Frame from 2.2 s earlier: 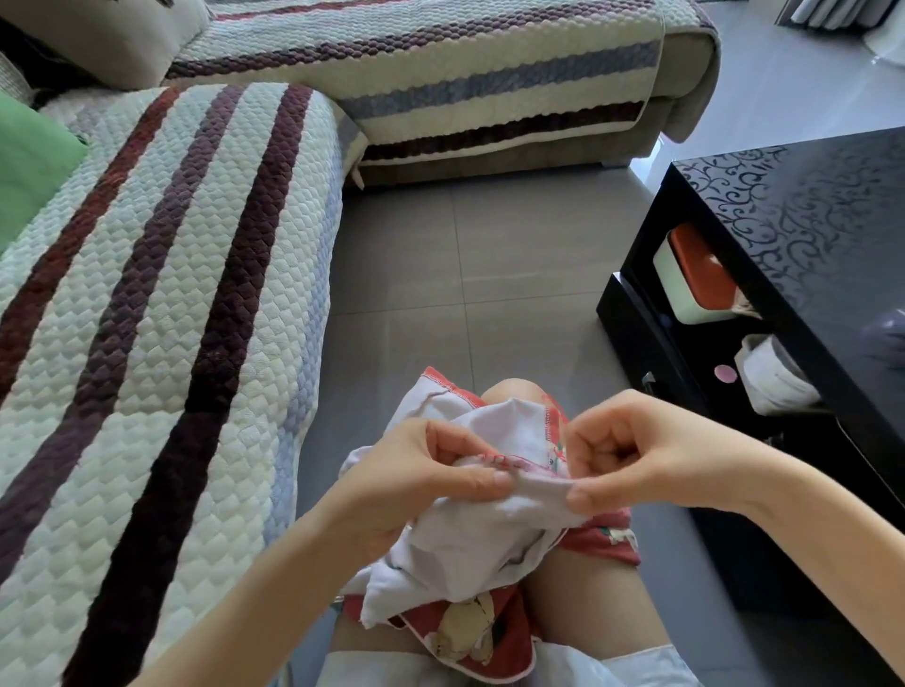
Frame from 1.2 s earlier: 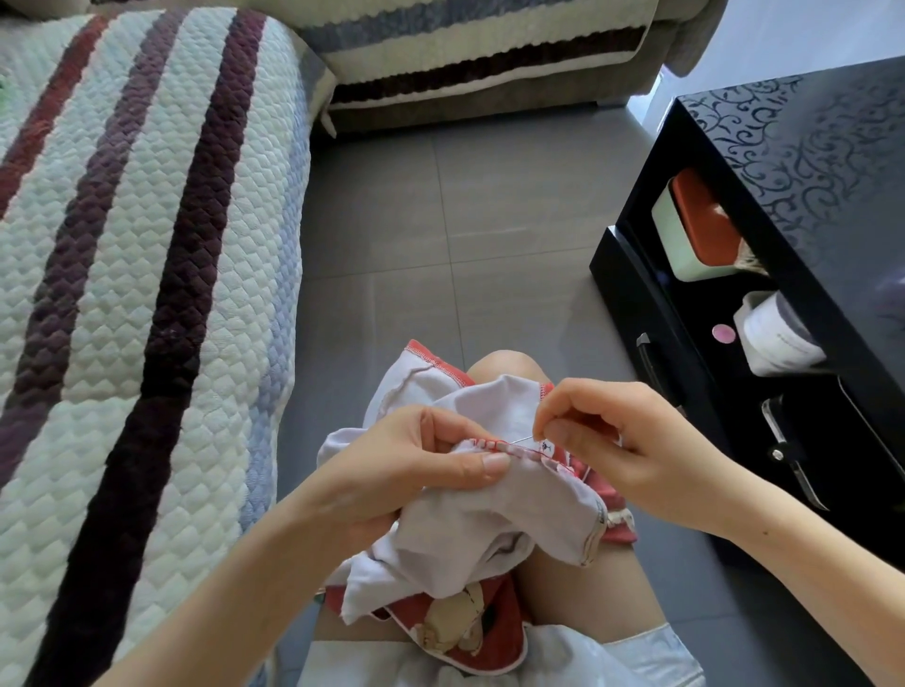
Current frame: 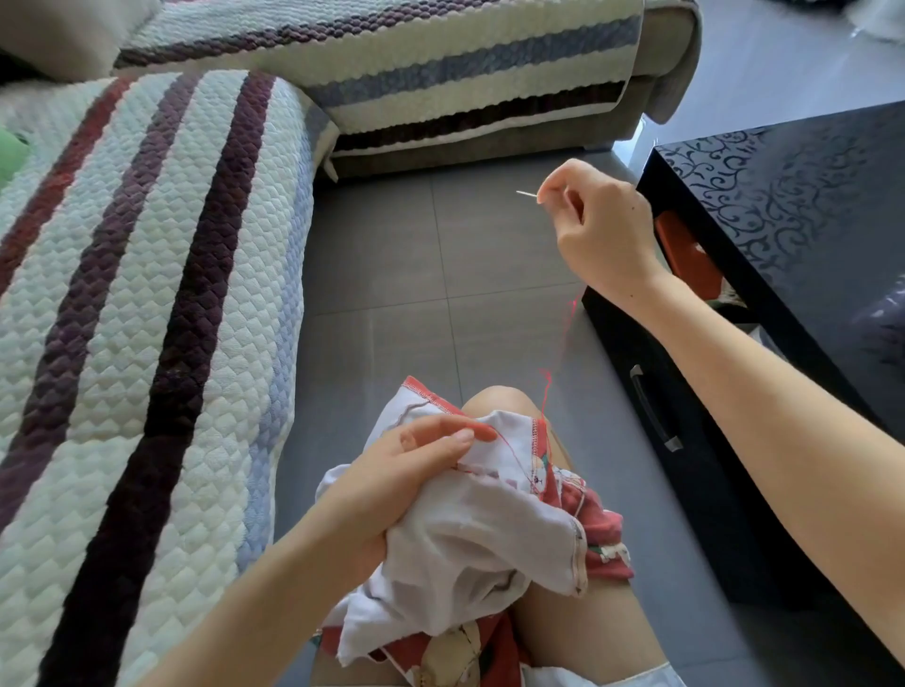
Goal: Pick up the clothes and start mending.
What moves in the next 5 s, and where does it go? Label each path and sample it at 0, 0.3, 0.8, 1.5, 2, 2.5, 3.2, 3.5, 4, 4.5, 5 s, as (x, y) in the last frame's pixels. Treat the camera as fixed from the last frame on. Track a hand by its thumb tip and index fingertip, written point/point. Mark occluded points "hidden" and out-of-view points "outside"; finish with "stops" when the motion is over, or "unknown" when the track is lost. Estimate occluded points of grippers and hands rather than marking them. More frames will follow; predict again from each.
white and red garment: (467, 538) (458, 535) (462, 534) (458, 545) (449, 546) (456, 568) (468, 598) (461, 635) (461, 635) (461, 635) (478, 611)
sewing needle with red thread: (532, 195) (502, 419) (494, 457) (492, 468) (494, 472) (491, 458) (654, 330) (713, 217) (557, 206) (683, 190) (655, 287)
left hand: (482, 432)/(503, 434) (478, 461)/(482, 450) (480, 492)/(480, 487) (482, 491)/(495, 490) (485, 478)/(494, 490) (494, 443)/(498, 453) (505, 443)/(493, 455) (470, 341)/(470, 362) (651, 50)/(631, 84) (465, 286)/(461, 313) (520, 450)/(506, 472)
right hand: (553, 194)/(543, 199) (511, 414)/(503, 427) (507, 454)/(499, 469) (503, 471)/(501, 489) (500, 477)/(496, 479) (498, 470)/(477, 441) (642, 358)/(624, 369) (700, 244)/(684, 253) (513, 250)/(499, 260) (724, 179)/(695, 180) (662, 279)/(657, 278)

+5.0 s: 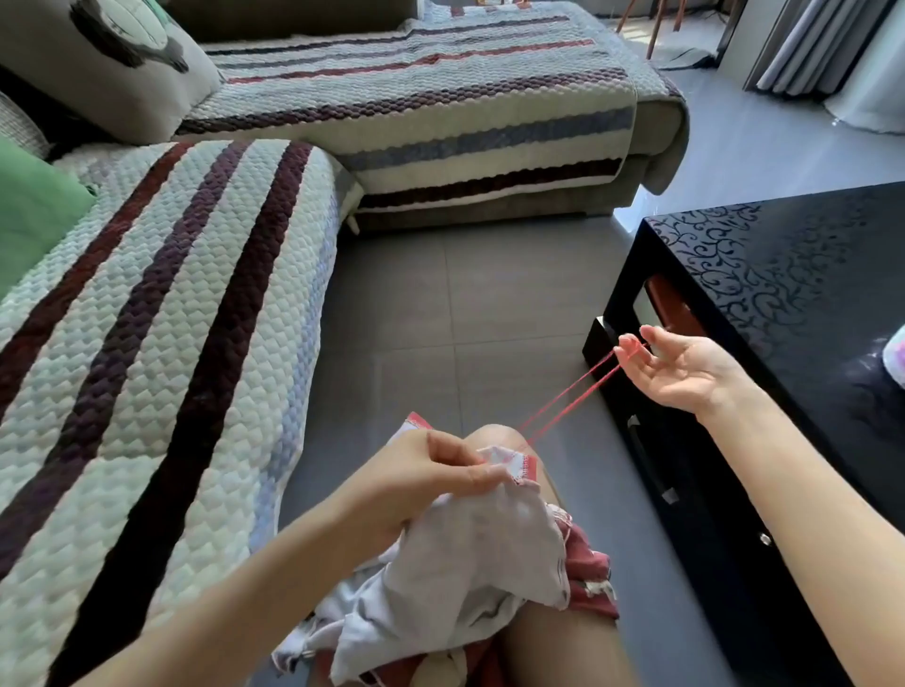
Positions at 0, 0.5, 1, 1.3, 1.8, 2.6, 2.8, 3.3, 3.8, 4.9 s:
white and red garment: (460, 574) (460, 541) (467, 524) (462, 531) (458, 548) (451, 566) (443, 572) (430, 566) (445, 572) (435, 582)
sewing needle with red thread: (636, 340) (668, 416) (496, 450) (570, 358) (549, 384) (608, 290) (601, 268) (546, 310) (634, 303) (555, 348)
left hand: (508, 473)/(495, 494) (456, 453)/(468, 467) (474, 443)/(477, 458) (468, 438)/(480, 450) (479, 457)/(487, 470) (510, 489)/(494, 492) (497, 501)/(482, 490) (488, 498)/(480, 482) (491, 461)/(451, 497) (493, 505)/(490, 503)
right hand: (643, 333)/(638, 332) (667, 393)/(658, 386) (486, 458)/(497, 472) (596, 330)/(601, 347) (515, 380)/(508, 364) (553, 307)/(557, 316) (549, 276)/(554, 288) (535, 293)/(549, 301) (558, 299)/(572, 322) (524, 338)/(534, 291)

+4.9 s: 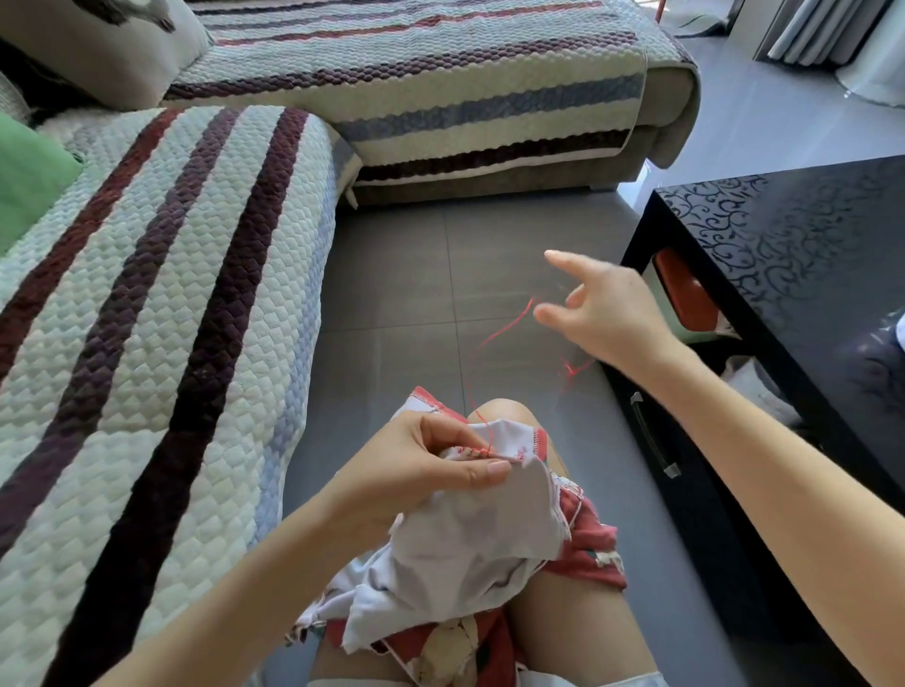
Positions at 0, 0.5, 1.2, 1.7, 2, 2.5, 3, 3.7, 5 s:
white and red garment: (467, 550) (469, 532) (466, 527) (470, 534) (467, 545) (466, 557) (465, 547) (461, 542) (457, 545)
sewing needle with red thread: (568, 319) (498, 427) (505, 434) (508, 443) (508, 454) (506, 460) (499, 475) (496, 476) (483, 438)
left hand: (510, 475)/(505, 474) (486, 441)/(498, 455) (479, 428)/(487, 457) (498, 455)/(503, 486) (517, 497)/(515, 501) (527, 506)/(519, 505) (500, 505)/(501, 497) (492, 490)/(503, 492) (503, 444)/(501, 451)
right hand: (537, 309)/(547, 260) (477, 449)/(501, 460) (505, 463)/(523, 478) (507, 472)/(526, 496) (508, 482)/(519, 493) (503, 456)/(517, 470) (508, 463)/(508, 481) (505, 469)/(500, 483) (486, 440)/(479, 434)

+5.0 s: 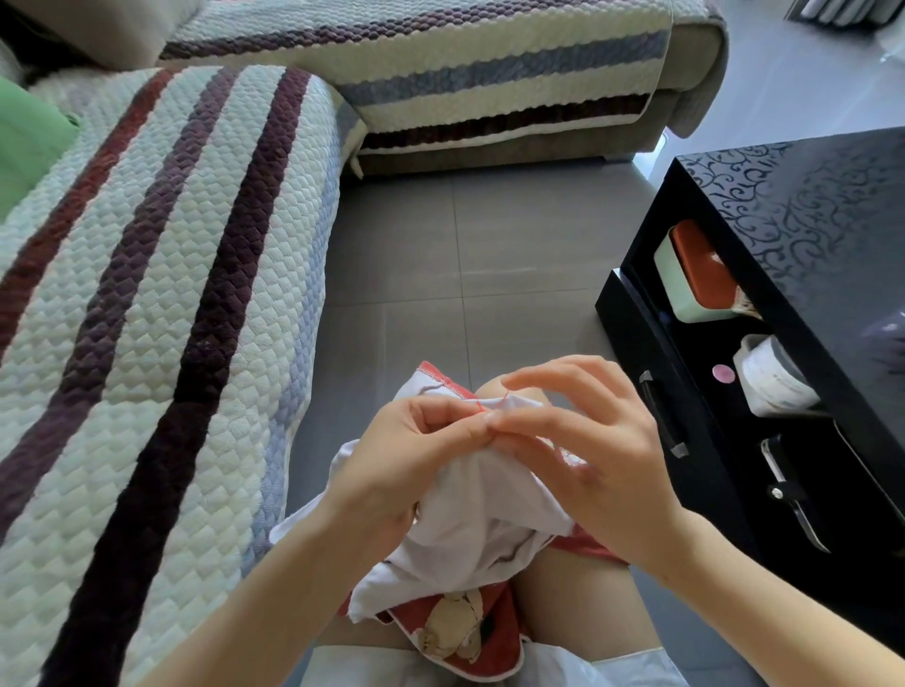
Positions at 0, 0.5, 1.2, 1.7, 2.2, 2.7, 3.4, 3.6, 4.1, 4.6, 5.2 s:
white and red garment: (464, 524) (459, 540) (458, 502) (458, 502) (458, 502) (496, 492) (477, 483) (474, 488) (473, 495) (483, 504) (476, 509)
sewing needle with red thread: (492, 414) (489, 418) (593, 170) (614, 70) (722, 139) (763, 176) (518, 374) (554, 391) (551, 400) (665, 359) (526, 381)
left hand: (514, 421)/(511, 427) (498, 415)/(502, 426) (570, 101)/(591, 107) outside (467, 256)/(431, 235) (527, 385)/(506, 409) (482, 385)/(481, 396) (469, 386)/(464, 401) (461, 387)/(459, 402) (506, 420)/(491, 421) (500, 402)/(490, 416)
right hand: (496, 416)/(488, 410) (515, 405)/(496, 418) (603, 197)/(572, 210) (577, 85)/(550, 90) (755, 64)/(687, 129) (771, 162)/(746, 168) (521, 362)/(502, 365) (558, 385)/(532, 376) (544, 408)/(544, 411) (664, 383)/(679, 379) (519, 382)/(523, 390)

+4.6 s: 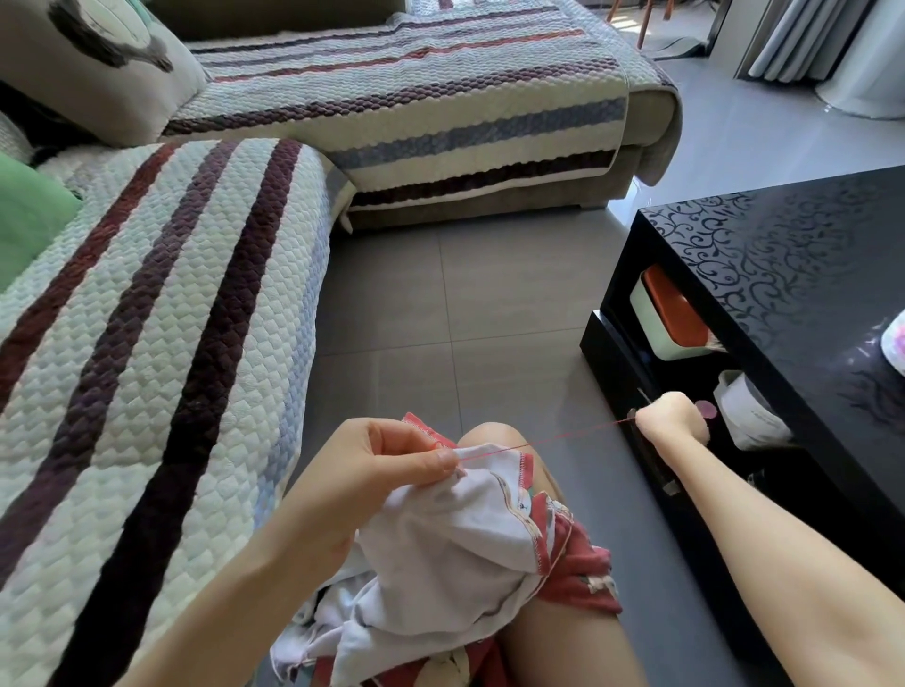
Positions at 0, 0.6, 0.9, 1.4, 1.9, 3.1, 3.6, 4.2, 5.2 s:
white and red garment: (450, 564) (444, 568) (439, 575) (435, 585) (430, 584) (484, 601) (482, 557) (479, 545) (482, 546)
sewing needle with red thread: (643, 399) (497, 435) (654, 272) (626, 240) (530, 332) (582, 504) (518, 477) (517, 482) (510, 481)
left hand: (476, 477)/(463, 478) (470, 459)/(463, 472) (481, 468)/(469, 468) (478, 492)/(470, 495) (486, 503)/(466, 498) (494, 516)/(489, 516) (509, 494)/(509, 503) (505, 495)/(513, 489) (512, 487)/(518, 488)
right hand: (643, 423)/(658, 418) (491, 437)/(495, 444) (579, 272)/(587, 290) (549, 243)/(558, 255) (496, 288)/(498, 287) (566, 543)/(580, 524) (533, 470)/(519, 466) (532, 479)/(521, 484) (518, 491)/(509, 489)

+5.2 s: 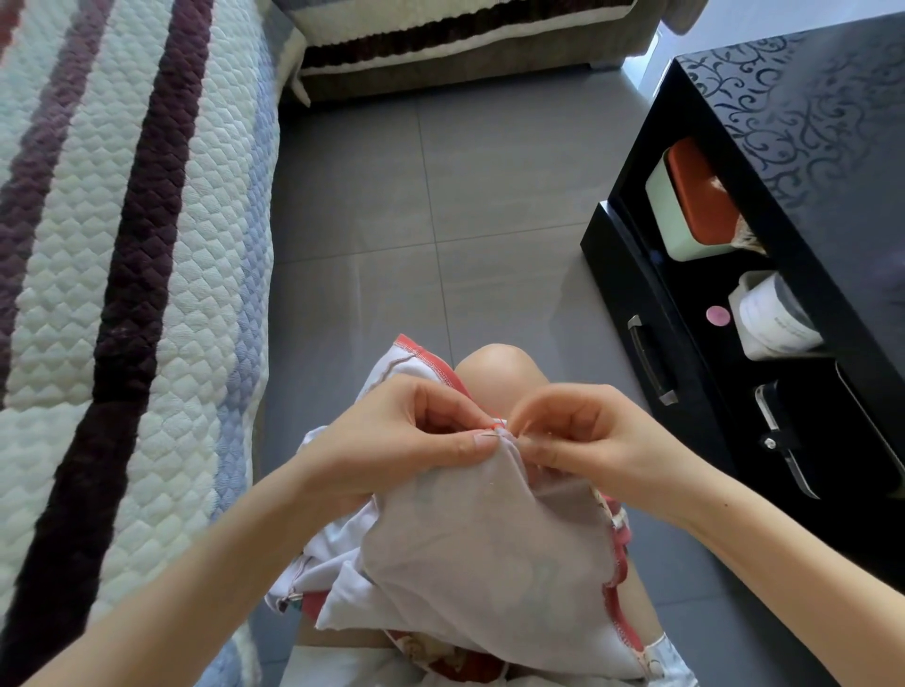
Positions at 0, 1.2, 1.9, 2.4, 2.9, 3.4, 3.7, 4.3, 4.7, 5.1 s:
white and red garment: (467, 524) (472, 600) (474, 642) (476, 685) (476, 685) (502, 682) (513, 672) (471, 622) (477, 628) outside
sewing needle with red thread: (502, 433) (498, 436) (650, 347) (634, 281) (670, 156) (798, 121) (796, 127) (643, 321) (553, 395) (581, 346)
left hand: (505, 445)/(513, 444) (524, 452)/(521, 455) (501, 384)/(507, 399) (538, 130)/(534, 139) outside (563, 362)/(474, 428) (577, 391)/(542, 411) (462, 460)/(435, 444) (468, 440)/(440, 431) (494, 445)/(465, 447)
right hand: (512, 444)/(502, 443) (507, 424)/(500, 429) (665, 346)/(637, 361) (612, 285)/(602, 311) (654, 224)/(626, 154) (789, 130)/(734, 179) (776, 133)/(749, 160) (645, 311)/(633, 315) (551, 408)/(541, 398) (585, 344)/(583, 354)

